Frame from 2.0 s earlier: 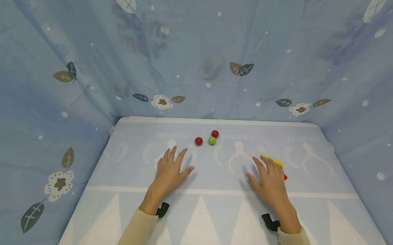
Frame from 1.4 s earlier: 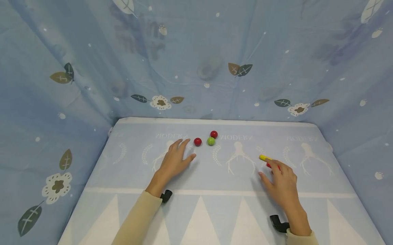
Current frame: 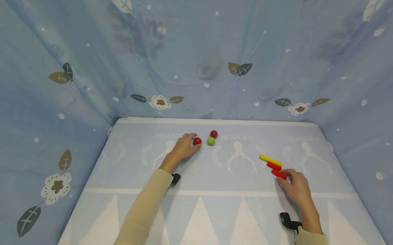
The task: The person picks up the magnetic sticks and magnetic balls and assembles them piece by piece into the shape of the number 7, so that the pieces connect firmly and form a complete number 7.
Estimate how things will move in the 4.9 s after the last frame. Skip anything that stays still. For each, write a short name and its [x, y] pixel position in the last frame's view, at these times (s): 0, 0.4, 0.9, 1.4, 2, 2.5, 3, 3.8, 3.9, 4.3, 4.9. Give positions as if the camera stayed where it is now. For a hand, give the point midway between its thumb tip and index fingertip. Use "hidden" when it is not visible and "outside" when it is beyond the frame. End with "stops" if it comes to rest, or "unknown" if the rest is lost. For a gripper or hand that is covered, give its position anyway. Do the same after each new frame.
red magnetic ball: [197, 142] [198, 141] [197, 142] [193, 146] [185, 155] [181, 162] stops
short red magnetic stick: [279, 174] [279, 174] [280, 174] [270, 169] [241, 160] [224, 158] [209, 158] [194, 162] [193, 162] stops
left hand: [197, 140] [197, 141] [197, 142] [193, 147] [185, 156] [181, 162] stops
right hand: [279, 177] [280, 177] [281, 177] [271, 172] [241, 163] [225, 160] [209, 160] [193, 163] stops

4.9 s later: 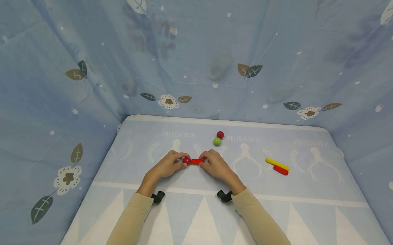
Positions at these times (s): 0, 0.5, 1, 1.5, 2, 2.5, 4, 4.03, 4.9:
green magnetic ball: [217, 142] [217, 142] [217, 142] [217, 141] [217, 142] [218, 141] [211, 164] [211, 164] [208, 163]
right hand: [198, 162] [206, 153] [215, 141] [217, 142] [216, 142] [217, 142] [210, 164] stops

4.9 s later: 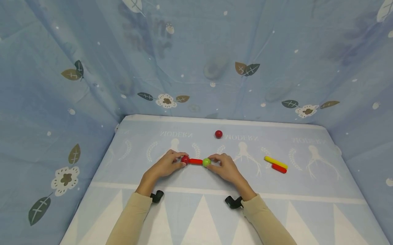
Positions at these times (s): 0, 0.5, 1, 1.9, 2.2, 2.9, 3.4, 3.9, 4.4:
short red magnetic stick: [279, 168] [279, 168] [279, 168] [279, 168] [279, 168] [279, 169] [275, 169] [260, 169] [246, 170]
right hand: [206, 163] [213, 160] [235, 160] [273, 164] [279, 167] [281, 172] [276, 172] [260, 171] [246, 173]

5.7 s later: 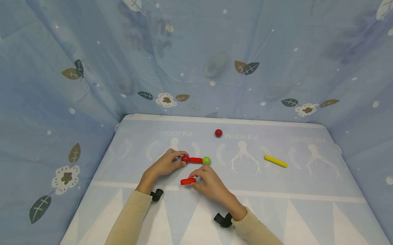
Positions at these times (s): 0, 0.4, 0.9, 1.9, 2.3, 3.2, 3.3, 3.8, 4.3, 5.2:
short red magnetic stick: [188, 181] [181, 191] stops
right hand: [188, 183] [180, 192] [179, 193] [204, 180] [226, 173] [261, 166] [264, 163] [273, 155] [270, 158] [267, 154]

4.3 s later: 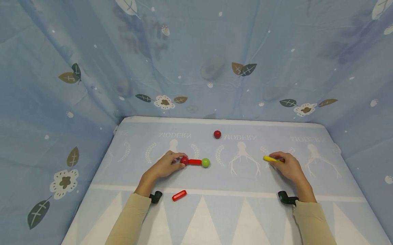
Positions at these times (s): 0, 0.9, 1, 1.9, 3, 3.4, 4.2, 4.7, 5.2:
long yellow magnetic stick: [273, 160] [269, 160] [267, 160] [241, 162] [220, 170] [217, 171] [202, 179] stops
right hand: [269, 159] [266, 154] [264, 154] [242, 158] [221, 166] [218, 167] [204, 174] [201, 175] [200, 174]

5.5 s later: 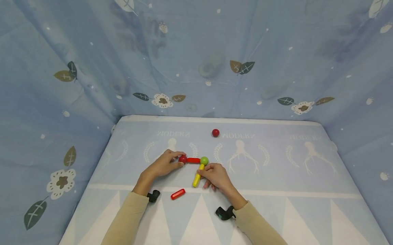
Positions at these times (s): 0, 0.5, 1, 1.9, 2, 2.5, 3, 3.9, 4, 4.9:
short red magnetic stick: [177, 194] [177, 194] [177, 194] [178, 194] [178, 194] [181, 191] [189, 194] stops
left hand: [183, 160] [179, 160] [179, 182] [181, 194] [181, 194] [183, 192] [190, 193] [192, 193] [192, 193] [190, 190]

